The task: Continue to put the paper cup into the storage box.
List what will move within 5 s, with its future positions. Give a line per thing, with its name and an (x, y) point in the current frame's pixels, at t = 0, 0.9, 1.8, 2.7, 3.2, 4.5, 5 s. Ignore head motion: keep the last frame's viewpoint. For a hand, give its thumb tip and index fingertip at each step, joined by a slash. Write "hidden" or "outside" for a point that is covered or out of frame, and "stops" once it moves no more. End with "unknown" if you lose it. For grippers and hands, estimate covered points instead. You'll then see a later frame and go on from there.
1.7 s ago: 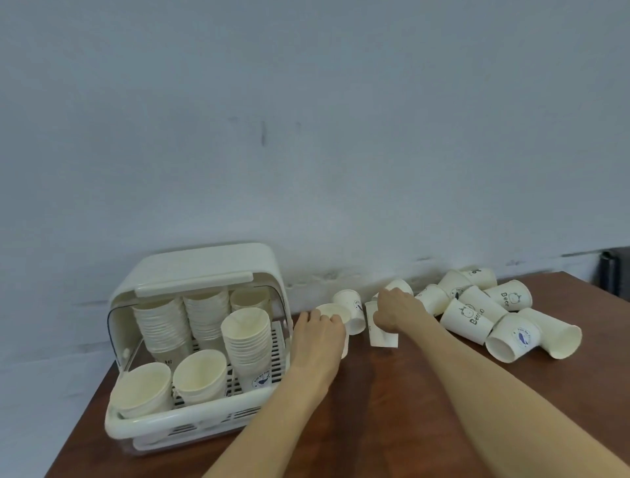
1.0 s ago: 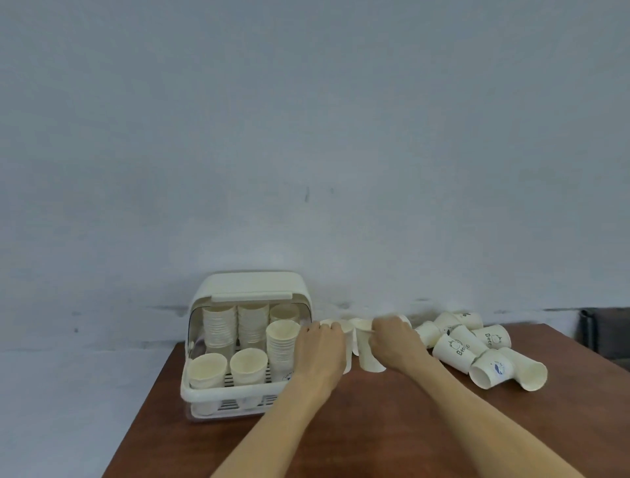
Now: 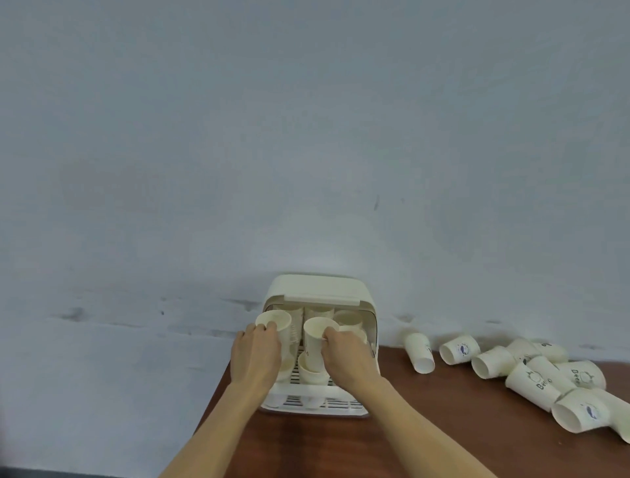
white paper cup: (277, 333) (277, 360) (272, 362) stops
white paper cup: (317, 340) (312, 361) stops
white paper cup with deer print: (533, 385) (533, 385) (533, 385) (533, 385) (533, 385) (548, 386) (498, 380)
white paper cup with blue logo: (581, 410) (581, 410) (581, 410) (581, 410) (573, 406) (571, 415) (544, 403)
left hand: (269, 335)/(271, 336) (265, 368)/(270, 366) (397, 387)/(395, 375) (518, 415)/(514, 405) (533, 401)/(523, 396) (532, 384)/(534, 387) (482, 371)/(485, 368)
right hand: (330, 338)/(330, 343) (328, 387)/(321, 364) (432, 394)/(423, 375) (591, 416)/(596, 414) (577, 402)/(590, 412) (610, 439)/(603, 435) (568, 403)/(556, 403)

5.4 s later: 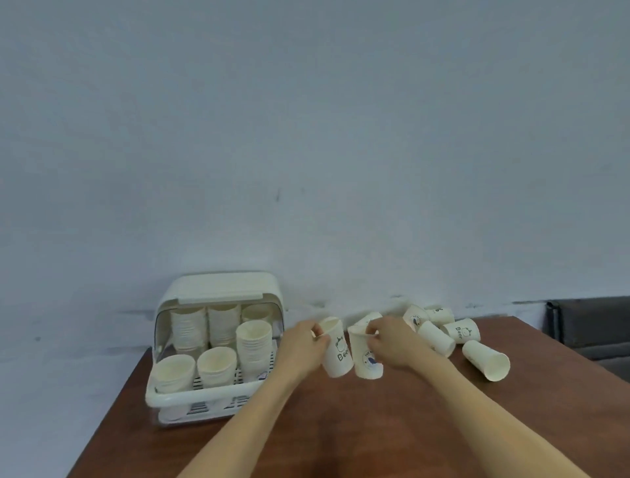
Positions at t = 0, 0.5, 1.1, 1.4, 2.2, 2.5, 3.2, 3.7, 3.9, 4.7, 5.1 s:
white paper cup with deer print: (336, 347) (233, 332) (180, 355) (179, 362) (177, 361) (174, 361) stops
white paper cup with blue logo: (366, 351) (265, 339) (217, 333) (215, 342) (214, 361) stops
left hand: (327, 335)/(323, 339) (221, 323)/(218, 329) (167, 349)/(167, 348) (166, 368)/(168, 362) (167, 373)/(168, 357) (171, 380)/(165, 346) (290, 378)/(292, 355) (326, 382)/(327, 362) (333, 363)/(333, 349) (337, 324)/(327, 317) (338, 332)/(334, 325)
right hand: (377, 340)/(369, 344) (277, 329)/(274, 335) (229, 333)/(224, 343) (230, 343)/(223, 349) (227, 375)/(221, 371) (230, 380)/(223, 363) (318, 376)/(312, 358) (360, 384)/(354, 369) (373, 380)/(366, 365) (383, 328)/(381, 322) (369, 316)/(371, 319)

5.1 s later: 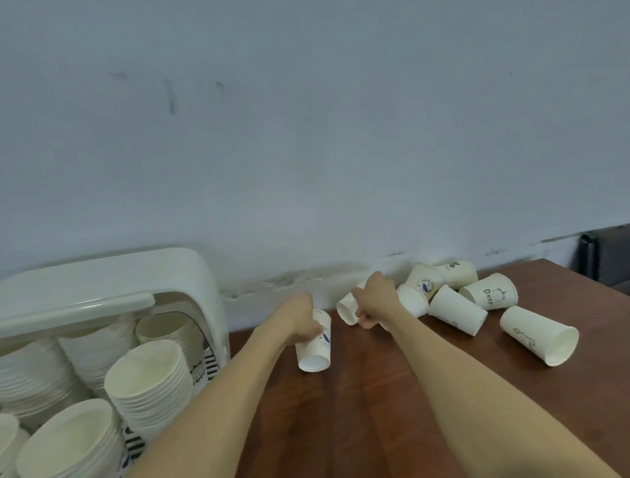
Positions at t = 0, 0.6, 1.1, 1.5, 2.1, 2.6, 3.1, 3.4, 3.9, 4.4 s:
white paper cup with blue logo: (314, 342) (301, 355) (273, 368) (167, 398) outside outside outside outside stops
white paper cup with blue logo: (352, 305) (320, 309) (314, 330) (242, 339) (26, 381) (45, 395) (63, 440) (64, 438) stops
left hand: (316, 324)/(310, 312) (293, 331)/(293, 337) (251, 333)/(252, 347) (104, 355)/(126, 380) outside outside outside outside outside outside/(152, 470)
right hand: (361, 292)/(365, 295) (343, 316)/(332, 312) (329, 318)/(323, 319) (261, 311)/(252, 321) (35, 370)/(10, 400) (20, 424)/(38, 424) (57, 472)/(69, 464) outside outside outside

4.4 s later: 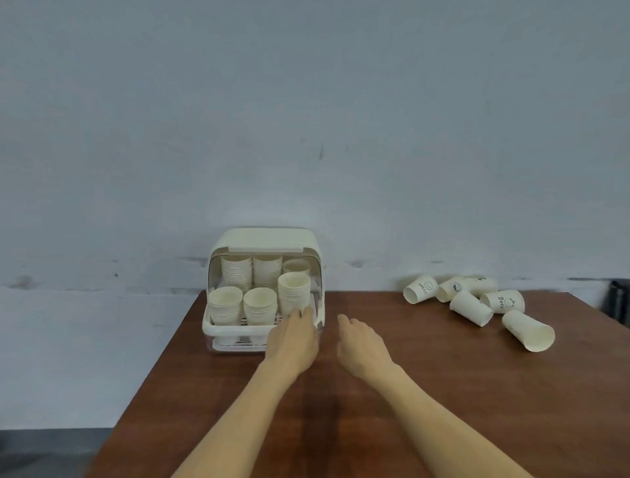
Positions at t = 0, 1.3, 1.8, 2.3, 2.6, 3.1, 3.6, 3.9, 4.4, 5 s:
white paper cup: (471, 309) (471, 309) (471, 309) (475, 308) (484, 310) (461, 320) (421, 316) (341, 302) (234, 272) (230, 287)
white paper cup with black print: (529, 330) (529, 330) (520, 325) (520, 323) (522, 323) (497, 323) (457, 309) (390, 290) (298, 282) (264, 275)
left hand: (312, 322)/(310, 311) (489, 351)/(479, 340) (468, 322)/(458, 315) (463, 309)/(453, 303) (475, 309)/(473, 301) (455, 309)/(452, 304) (430, 298)/(413, 298) (346, 286)/(333, 287) (220, 269)/(223, 272) (220, 284)/(219, 292)
right hand: (344, 335)/(341, 326) (532, 359)/(535, 355) (529, 352)/(526, 338) (520, 345)/(520, 332) (521, 345)/(521, 332) (513, 346)/(506, 329) (479, 331)/(467, 317) (402, 298)/(405, 303) (311, 283)/(314, 290) (278, 278)/(276, 280)

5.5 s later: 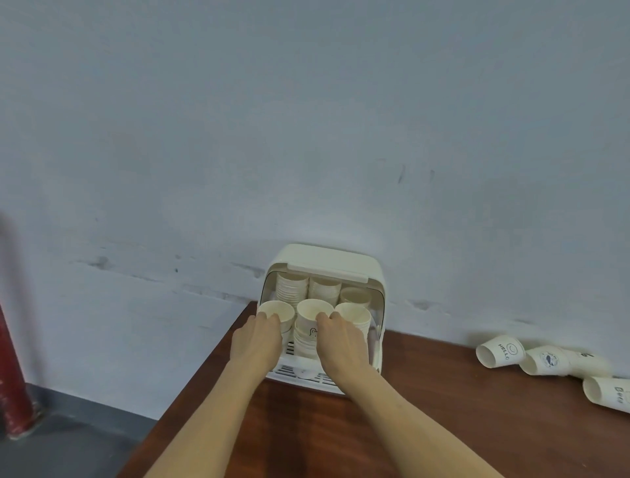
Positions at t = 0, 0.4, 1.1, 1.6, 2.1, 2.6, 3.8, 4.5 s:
white paper cup with hello smiley: (500, 352) (500, 352) (500, 352) (500, 352) (500, 352) (509, 343) (536, 347) (492, 331)
white paper cup with deer print: (608, 393) (608, 393) (608, 393) (608, 393) (608, 393) (611, 393) (623, 385) (563, 336)
left hand: (271, 327)/(273, 318) (283, 338)/(285, 306) (431, 361)/(427, 341) (518, 386)/(507, 365) (540, 378)/(532, 362) (526, 359)/(527, 349) (531, 335)/(539, 329) (489, 304)/(487, 298)
right hand: (331, 331)/(323, 324) (329, 346)/(323, 319) (540, 393)/(529, 363) outside/(624, 395) outside outside outside (619, 334)/(587, 328)

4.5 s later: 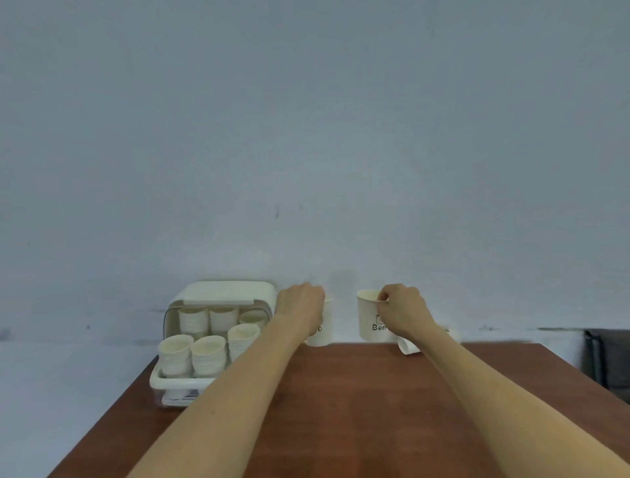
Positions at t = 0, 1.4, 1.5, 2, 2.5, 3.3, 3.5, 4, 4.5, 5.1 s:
white paper cup with hello smiley: (320, 321) (171, 320) (175, 323) (184, 344) (187, 349) (178, 348) stops
white paper cup with deer print: (374, 315) (207, 322) (207, 322) (210, 323) (205, 336) (202, 347) (205, 346) (205, 346) (205, 346) hidden
left hand: (309, 302)/(312, 298) (137, 327)/(141, 326) (142, 329)/(145, 330) (149, 351)/(159, 350) (154, 362)/(160, 339) (164, 365)/(176, 337) (181, 361)/(190, 337) (248, 359)/(248, 338) (336, 365)/(330, 346) (404, 359)/(398, 344)
right hand: (392, 305)/(379, 305) (213, 320)/(216, 324) (212, 321)/(214, 324) (216, 320)/(218, 322) (214, 332)/(212, 334) (218, 364)/(219, 345) (245, 362)/(245, 344) (314, 353)/(313, 344) (397, 368)/(395, 358) (451, 372)/(451, 363)

